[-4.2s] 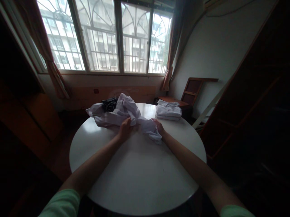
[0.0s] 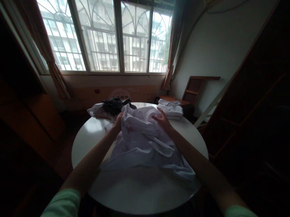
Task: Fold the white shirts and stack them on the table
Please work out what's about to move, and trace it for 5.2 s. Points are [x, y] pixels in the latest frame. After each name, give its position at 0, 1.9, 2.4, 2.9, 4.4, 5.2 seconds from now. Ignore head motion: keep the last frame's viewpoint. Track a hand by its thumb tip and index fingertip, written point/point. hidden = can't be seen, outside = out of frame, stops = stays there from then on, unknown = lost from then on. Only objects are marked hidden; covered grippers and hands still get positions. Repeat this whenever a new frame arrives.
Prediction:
white shirt: [143, 140] hidden [135, 138] [139, 139] [147, 161] [147, 161]

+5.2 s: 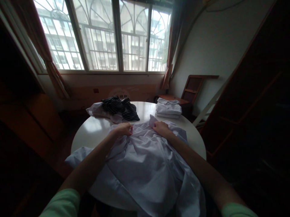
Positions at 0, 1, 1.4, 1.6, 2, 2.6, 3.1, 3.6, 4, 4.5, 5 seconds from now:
white shirt: [146, 160] [146, 154] [147, 159] [147, 160] stops
left hand: [131, 133]/[132, 130] [135, 105]/[140, 106] [143, 128]/[144, 124] [142, 130]/[144, 128] [147, 131]/[145, 129] [145, 132]/[144, 130] [143, 128]/[143, 126] [144, 129]/[146, 126] [145, 129]/[146, 128] stops
right hand: [153, 127]/[154, 127] [157, 112]/[159, 116] [153, 121]/[152, 114] [149, 125]/[151, 126] [148, 128]/[150, 128] [153, 123]/[153, 123] [149, 127]/[149, 123] [152, 121]/[151, 121] [148, 128]/[146, 127] stops

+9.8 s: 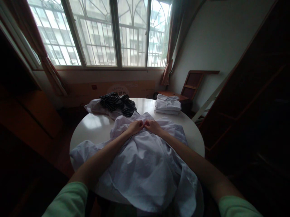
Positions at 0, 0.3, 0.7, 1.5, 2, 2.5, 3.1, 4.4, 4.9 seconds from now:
left hand: [143, 126]/[142, 127] [143, 126]/[142, 127] [144, 126]/[143, 126] [143, 123]/[142, 125] [143, 123]/[143, 124] [143, 123]/[143, 122] [143, 123]/[143, 123] [143, 124]/[142, 123] [138, 116]/[138, 116]
right hand: [144, 125]/[145, 125] [145, 126]/[145, 125] [145, 125]/[145, 125] [145, 123]/[145, 122] [145, 122]/[145, 122] [146, 122]/[145, 122] [145, 123]/[145, 123] [144, 123]/[146, 123] [148, 119]/[148, 120]

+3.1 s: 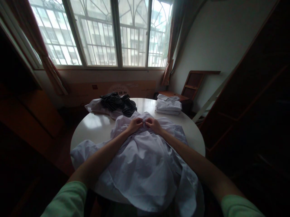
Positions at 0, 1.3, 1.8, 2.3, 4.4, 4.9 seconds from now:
white shirt: [146, 157] [146, 157] [145, 156] [145, 155] [153, 141] [152, 134]
left hand: [144, 123]/[144, 123] [143, 124]/[142, 123] [138, 116]/[138, 116] [121, 123]/[120, 122] [135, 122]/[133, 126] unknown
right hand: [145, 123]/[146, 123] [145, 123]/[146, 123] [149, 119]/[149, 120] [164, 120]/[170, 122] [170, 114]/[169, 115] unknown

